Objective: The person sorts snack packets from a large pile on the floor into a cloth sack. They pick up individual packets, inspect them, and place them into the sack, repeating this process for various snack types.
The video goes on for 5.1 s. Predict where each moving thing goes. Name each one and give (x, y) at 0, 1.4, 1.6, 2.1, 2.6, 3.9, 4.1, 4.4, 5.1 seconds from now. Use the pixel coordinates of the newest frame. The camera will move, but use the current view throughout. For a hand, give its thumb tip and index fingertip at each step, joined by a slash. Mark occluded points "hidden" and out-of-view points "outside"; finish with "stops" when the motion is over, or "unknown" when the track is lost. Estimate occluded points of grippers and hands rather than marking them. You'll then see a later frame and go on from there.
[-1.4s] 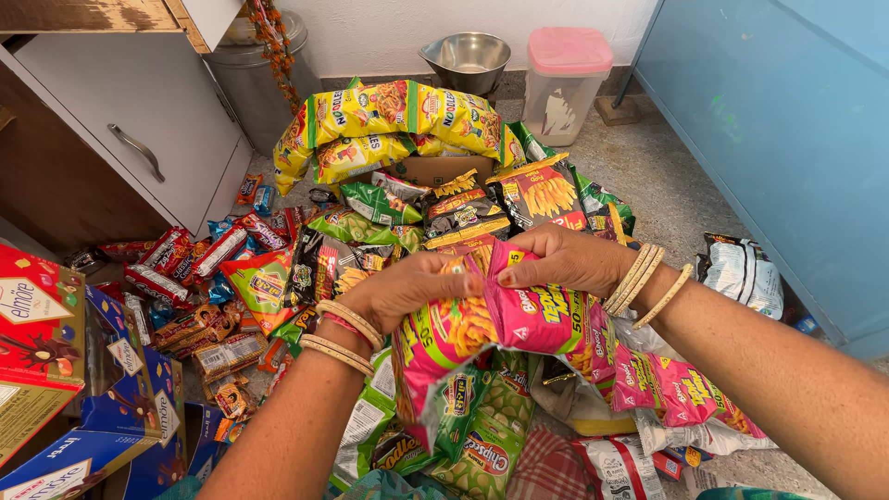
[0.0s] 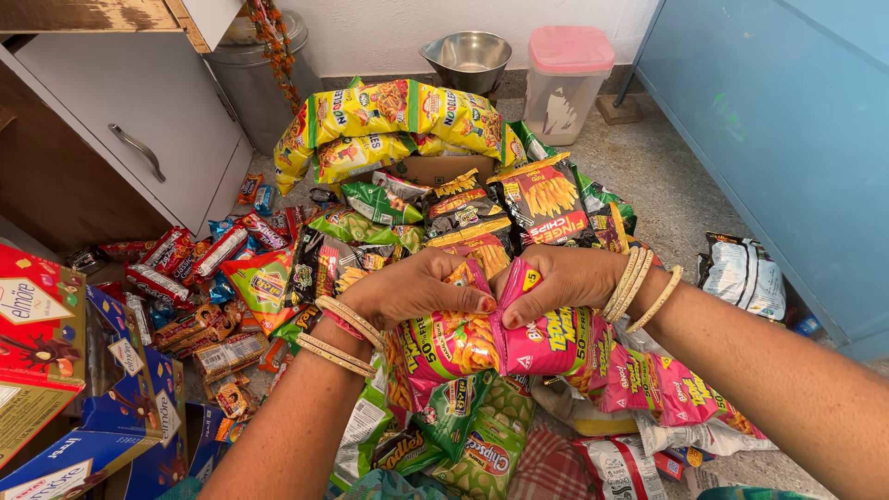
pink two-packet snack strip: (438, 347) (429, 247) (470, 177) (458, 202) (452, 220) stops
pink two-packet snack strip: (556, 337) (592, 267) (604, 259) (564, 246) (557, 241) (353, 196) (382, 223) (444, 283) (445, 330)
pink two-packet snack strip: (660, 385) (674, 375) (680, 377) (663, 357) (664, 352) (556, 291) (564, 289) (558, 291) (541, 329)
pink two-packet snack strip: (733, 414) (765, 411) (775, 414) (744, 408) (746, 409) (641, 407) (642, 406) (642, 403) (633, 411)
left hand: (487, 306)/(503, 296) (399, 134)/(410, 137) (396, 71)/(405, 69) (482, 232)/(465, 209) (462, 169)/(509, 178) (284, 161)/(284, 153) (276, 186)/(266, 178) (322, 179)/(308, 165) (482, 263)/(481, 281)
right hand: (509, 323)/(519, 323) (553, 220)/(548, 221) (562, 211)/(562, 217) (532, 171)/(520, 174) (515, 149)/(513, 159) (511, 230)/(490, 233) (521, 232)/(504, 238) (514, 242)/(498, 248) (501, 279)/(505, 289)

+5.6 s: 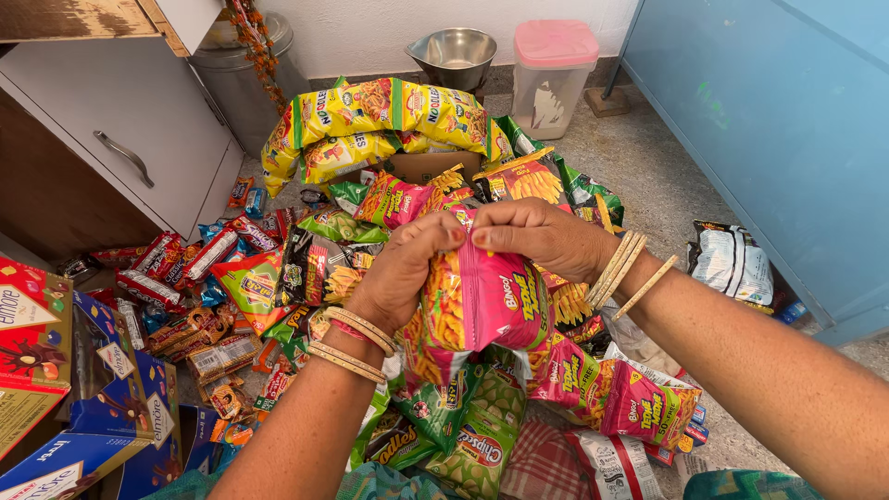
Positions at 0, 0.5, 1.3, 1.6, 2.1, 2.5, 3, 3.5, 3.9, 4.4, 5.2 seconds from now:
pink two-packet snack strip: (438, 317) (449, 333) (442, 329) (435, 354) (427, 348) (429, 346) (458, 363) (421, 341) (408, 311) (453, 149) (465, 177)
pink two-packet snack strip: (511, 303) (526, 305) (537, 312) (526, 339) (526, 336) (530, 332) (544, 335) (541, 303) (562, 283) (596, 227) (560, 239)
pink two-packet snack strip: (614, 389) (622, 397) (622, 399) (619, 403) (619, 403) (622, 402) (627, 401) (623, 388) (630, 383) (641, 364) (642, 365)
left hand: (454, 237)/(458, 244) (466, 252)/(484, 259) (469, 266)/(478, 271) (476, 305)/(481, 302) (470, 295)/(478, 294) (467, 298)/(478, 291) (478, 326)/(484, 327) (452, 294)/(457, 297) (428, 251)/(433, 254) (363, 68)/(377, 70) (488, 225)/(467, 191)
right hand: (481, 240)/(476, 253) (484, 240)/(480, 254) (487, 269)/(468, 269) (493, 303)/(480, 306) (486, 311)/(466, 302) (484, 307)/(462, 296) (504, 328)/(500, 327) (504, 285)/(497, 282) (526, 257)/(515, 252) (562, 159)/(556, 159) (535, 164)/(530, 170)

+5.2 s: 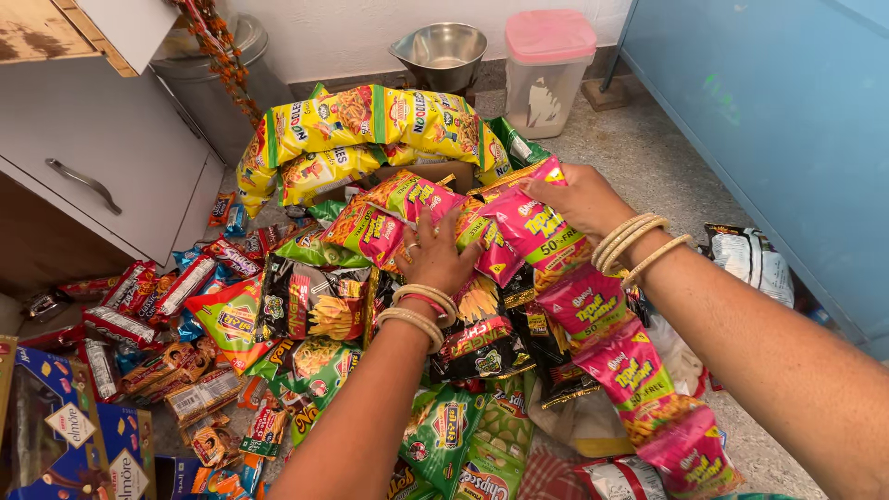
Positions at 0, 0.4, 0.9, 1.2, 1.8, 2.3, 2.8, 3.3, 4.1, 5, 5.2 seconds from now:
pink two-packet snack strip: (447, 215) (417, 300) stops
pink two-packet snack strip: (558, 267) (546, 284) (480, 279) (337, 253) (385, 380) outside (408, 484) (410, 496) (397, 450) outside (377, 499)
pink two-packet snack strip: (656, 410) (641, 424) (620, 417) (511, 377) (542, 337) (529, 369) (525, 370) (530, 367) (525, 359) (531, 386) (528, 381)
single pink snack packet: hidden hidden outside (622, 465) (609, 435) (597, 455) (595, 461) (580, 463) stops
left hand: (480, 250)/(455, 212) (498, 259)/(518, 247) (463, 225)/(468, 199) (308, 196)/(317, 182) (323, 288)/(331, 327) (440, 300)/(458, 310) (438, 279)/(443, 293) (436, 301)/(458, 307) (429, 290)/(447, 289) (448, 337)/(468, 329) (446, 326)/(460, 326)
right hand: (527, 185)/(522, 190) (506, 153)/(496, 164) (497, 200)/(487, 186) (483, 299)/(470, 293) (482, 264)/(476, 267) (460, 299)/(456, 307) (457, 286)/(459, 290) (452, 285)/(454, 290) (452, 292)/(439, 295) (464, 352)/(445, 341) (460, 339)/(442, 330)

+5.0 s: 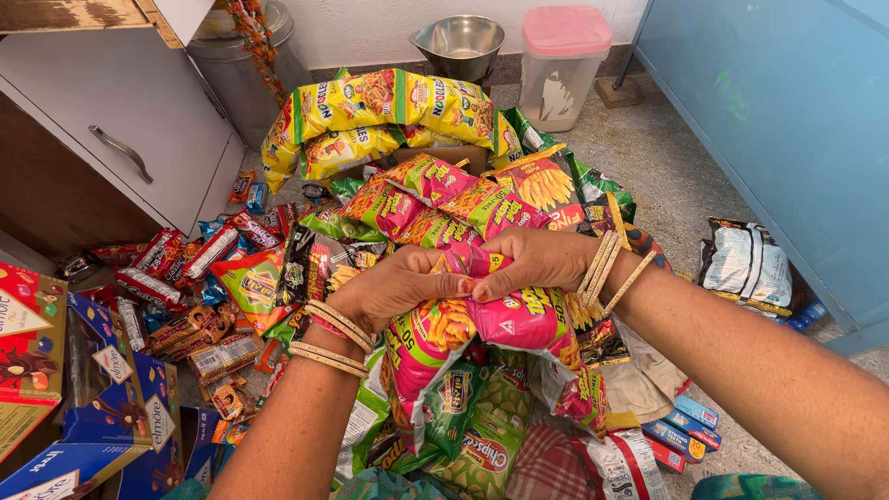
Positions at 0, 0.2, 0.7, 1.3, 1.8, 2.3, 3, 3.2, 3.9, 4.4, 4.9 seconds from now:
pink two-packet snack strip: (428, 340) (426, 333) (424, 325) (426, 266) (453, 173) (449, 163) (446, 178) stops
pink two-packet snack strip: (539, 331) (536, 326) (539, 315) (570, 276) (558, 225) (552, 257) (551, 222) (527, 214) (344, 201) (418, 307) (430, 316)
single pink snack packet: (583, 400) (578, 396) (574, 389) (578, 378) (579, 350) (583, 382) (583, 341) (588, 336) (531, 298) (516, 300) (512, 292)
left hand: (466, 283)/(483, 280) (465, 273)/(476, 277) (452, 262)/(451, 268) (396, 156)/(409, 166) (401, 134)/(357, 138) (475, 214)/(455, 188) (543, 248)/(544, 228) (532, 216)/(541, 200) (307, 192)/(299, 180) (469, 250)/(478, 223) (456, 242)/(461, 259)
right hand: (479, 297)/(462, 291) (477, 285)/(460, 281) (481, 268)/(472, 267) (526, 204)/(507, 200) (553, 126)/(544, 138) (533, 178)/(526, 183) (538, 99)/(528, 122) (506, 109)/(493, 104) (493, 242)/(488, 246) (473, 267)/(481, 263) (465, 257)/(473, 255)

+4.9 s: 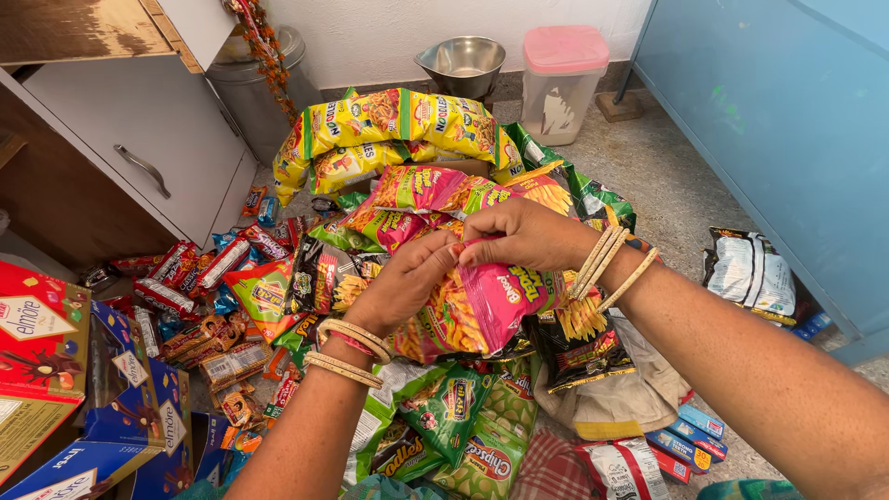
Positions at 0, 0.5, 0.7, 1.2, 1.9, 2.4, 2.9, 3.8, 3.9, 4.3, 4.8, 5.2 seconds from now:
pink two-packet snack strip: (433, 319) (444, 317) (444, 320) (439, 351) (441, 354) (436, 361) (440, 352) (429, 324) (430, 306) (458, 187) (476, 241) (467, 262)
single pink snack packet: (511, 296) (494, 284) (505, 284) (533, 317) (529, 309) (530, 327) (526, 312) (525, 244) (526, 222) (520, 120) (519, 171) (517, 208)
left hand: (457, 249)/(462, 266) (437, 233)/(449, 239) (447, 239)/(456, 251) (471, 291)/(485, 294) (465, 301)/(476, 303) (479, 324)/(479, 326) (474, 308)/(478, 308) (432, 241)/(436, 244) (426, 214)/(435, 215) (408, 90)/(408, 98) (502, 216)/(476, 178) (490, 209)/(466, 175)
right hand: (466, 263)/(474, 261) (455, 236)/(469, 243) (462, 237)/(481, 245) (488, 294)/(474, 295) (483, 291)/(475, 291) (493, 332)/(498, 327) (489, 316)/(485, 310) (501, 223)/(486, 207) (505, 203)/(501, 203) (529, 106)/(524, 114) (527, 167)/(557, 138) (501, 206)/(510, 180)

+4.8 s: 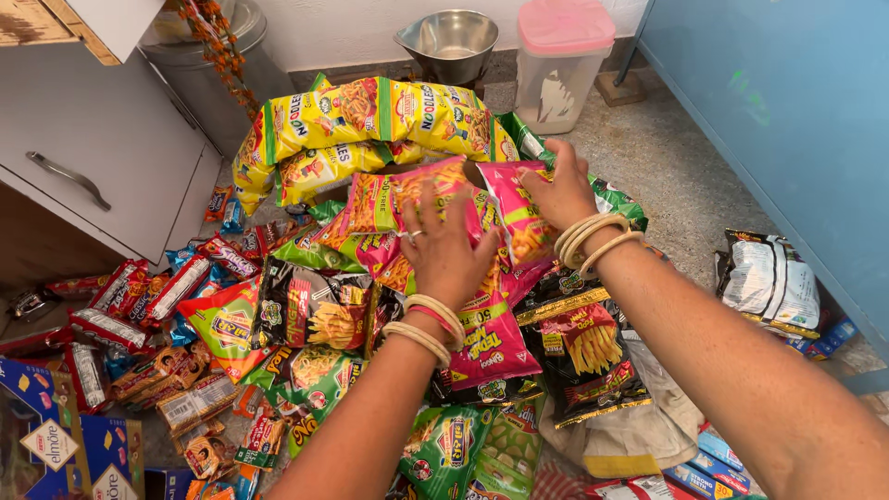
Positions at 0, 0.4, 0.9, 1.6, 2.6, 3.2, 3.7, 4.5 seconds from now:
pink two-packet snack strip: (465, 271) (454, 291) (447, 296) (435, 280) (422, 292) stops
single pink snack packet: (521, 211) (516, 255) (543, 264) outside stops
black finger chips packet strip: (576, 319) (576, 319) (576, 319) (588, 352) (543, 306) (546, 303) (552, 309) (549, 323)
left hand: (494, 240)/(463, 195) (480, 228)/(451, 189) (465, 234)/(438, 193) (517, 286)/(495, 247) (559, 407)/(555, 367) (579, 388)/(604, 352) (571, 377)/(574, 362) (554, 373)/(555, 361)
right hand: (520, 178)/(553, 144) (493, 227)/(501, 194) (526, 208)/(532, 185) (625, 267)/(639, 254) (574, 358)/(570, 362) (592, 359)/(599, 357) (647, 440)/(634, 373) (701, 346)/(706, 339)

